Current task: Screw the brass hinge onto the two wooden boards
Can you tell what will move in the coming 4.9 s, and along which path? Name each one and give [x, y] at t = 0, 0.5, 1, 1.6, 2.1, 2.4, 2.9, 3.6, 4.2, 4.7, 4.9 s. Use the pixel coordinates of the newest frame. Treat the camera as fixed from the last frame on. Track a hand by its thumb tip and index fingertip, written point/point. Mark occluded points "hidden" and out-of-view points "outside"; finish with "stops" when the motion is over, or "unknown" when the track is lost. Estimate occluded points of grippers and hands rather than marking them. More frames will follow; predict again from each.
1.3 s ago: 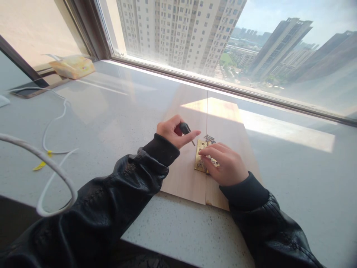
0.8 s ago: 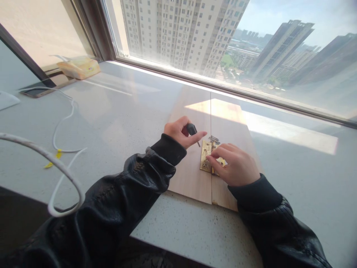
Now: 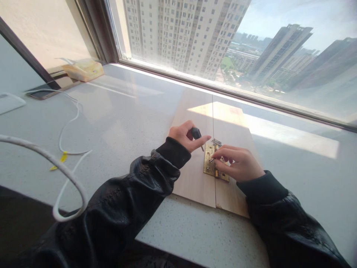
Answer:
black and red screwdriver: [197, 136] [197, 135] [197, 136] [206, 141] [212, 147] [215, 151] [226, 155] [221, 157] [227, 159] [231, 156] [231, 156]
silver screw: [211, 161] [221, 149] [220, 143] hidden hidden hidden hidden hidden hidden hidden hidden
left hand: [212, 139]/[194, 139] [214, 139]/[194, 139] [213, 140]/[194, 139] [222, 147]/[211, 143] [228, 162]/[215, 143] [231, 166]/[220, 148] [229, 163]/[238, 149] [230, 160]/[227, 150] [226, 165]/[231, 163] [228, 169]/[233, 164] [230, 170]/[229, 164]
right hand: [217, 159]/[214, 161] [227, 149]/[225, 150] [221, 142]/[223, 141] [234, 155]/[232, 157] [233, 158]/[231, 161] [232, 158]/[230, 162] [232, 159]/[230, 162] [215, 147]/[245, 163] [225, 149]/[248, 166] [225, 158]/[250, 167] [223, 157]/[251, 167]

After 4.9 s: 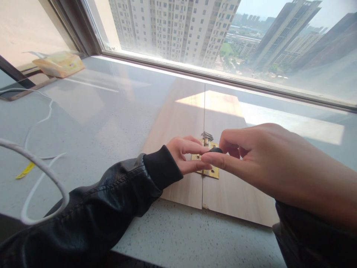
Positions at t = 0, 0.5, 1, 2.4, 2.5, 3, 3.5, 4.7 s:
black and red screwdriver: [215, 151] [217, 149] [224, 151] [219, 149] [210, 157] [218, 150] stops
left hand: [215, 167]/[215, 160] [213, 165]/[217, 156] [214, 163]/[219, 157] [215, 165]/[217, 159] [216, 167]/[213, 159] [215, 166]/[216, 161] [217, 165]/[225, 152] [217, 166]/[214, 155]
right hand: [202, 154]/[237, 164] [209, 151]/[242, 168] [206, 151]/[239, 167] [201, 151]/[238, 167] [200, 144]/[241, 167] [206, 150]/[233, 163] [207, 149]/[240, 169] [213, 154]/[232, 163]

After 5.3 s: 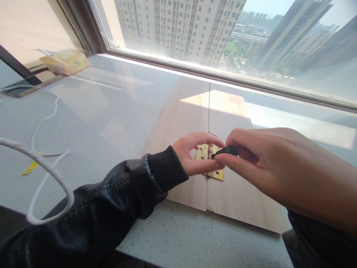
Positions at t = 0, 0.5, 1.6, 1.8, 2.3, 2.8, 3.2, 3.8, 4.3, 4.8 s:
black and red screwdriver: [225, 152] [220, 156] [220, 156] [219, 149] [219, 153] [218, 154] [215, 149] [220, 151] [218, 151] [221, 147]
left hand: [226, 166]/[223, 151] [226, 164]/[222, 154] [225, 173]/[226, 164] [224, 169]/[220, 161] [223, 170]/[224, 158] [226, 172]/[227, 164] [224, 165]/[218, 158] [224, 166]/[216, 154] [223, 167]/[220, 160] [222, 164]/[221, 157]
right hand: [219, 156]/[241, 164] [211, 144]/[250, 167] [216, 156]/[228, 163] [211, 149]/[248, 161] [216, 158]/[243, 167] [218, 161]/[227, 167] [209, 146]/[246, 168] [210, 148]/[244, 167] [211, 144]/[256, 166] [215, 149]/[235, 157]

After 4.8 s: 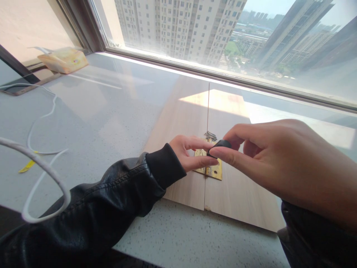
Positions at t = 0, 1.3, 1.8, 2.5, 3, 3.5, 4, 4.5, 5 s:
black and red screwdriver: [220, 147] [221, 149] [221, 149] [227, 154] [225, 151] [217, 146] [223, 146] [225, 147] [223, 150]
left hand: [221, 164]/[220, 157] [221, 165]/[218, 155] [221, 160]/[224, 153] [221, 168]/[222, 156] [224, 166]/[226, 154] [224, 166]/[220, 151] [223, 166]/[213, 154] [220, 162]/[213, 153] [219, 165]/[219, 152]
right hand: [214, 149]/[234, 156] [214, 154]/[244, 161] [231, 149]/[226, 150] [227, 157]/[229, 158] [217, 153]/[227, 158] [212, 144]/[246, 163] [208, 149]/[247, 166] [206, 147]/[244, 159] [213, 155]/[224, 152]

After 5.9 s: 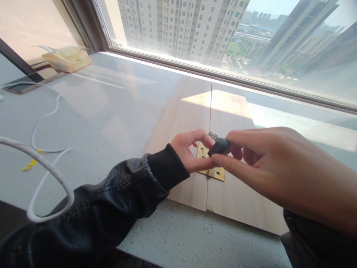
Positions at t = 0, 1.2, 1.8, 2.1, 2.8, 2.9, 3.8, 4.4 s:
black and red screwdriver: [219, 147] [242, 149] [258, 140] [271, 117] [232, 134] stops
left hand: [226, 164]/[211, 152] [208, 167]/[211, 167] [209, 166]/[206, 166] [210, 171]/[209, 163] [213, 170]/[205, 163] [212, 170]/[205, 165] [207, 167]/[205, 168] [213, 174]/[207, 164]
right hand: [211, 158]/[243, 167] [237, 144]/[246, 145] [250, 132]/[273, 132] [280, 100]/[286, 111] [215, 138]/[220, 137] stops

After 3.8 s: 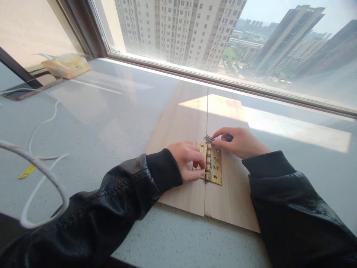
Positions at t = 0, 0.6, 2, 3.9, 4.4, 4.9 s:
black and red screwdriver: [227, 138] [227, 138] hidden hidden [229, 148] [239, 152]
brass hinge: [208, 164] [208, 164] [208, 164] [82, 101] stops
light wooden board: [182, 142] [182, 142] [180, 141] [71, 87] [70, 90] [70, 90]
light wooden board with chipped corner: [234, 156] [234, 156] [235, 156] [102, 101] [100, 97] [100, 97]
small pile of screws: [209, 139] [209, 139] [209, 139] [93, 88] stops
left hand: [204, 171]/[202, 172] [209, 177]/[204, 168] [196, 162]/[194, 138] [74, 98]/[82, 97] unknown
right hand: [212, 141]/[214, 140] [212, 141]/[214, 140] [249, 145]/[258, 147] [125, 100]/[129, 103] [225, 129]/[221, 131] [242, 134]/[240, 135]

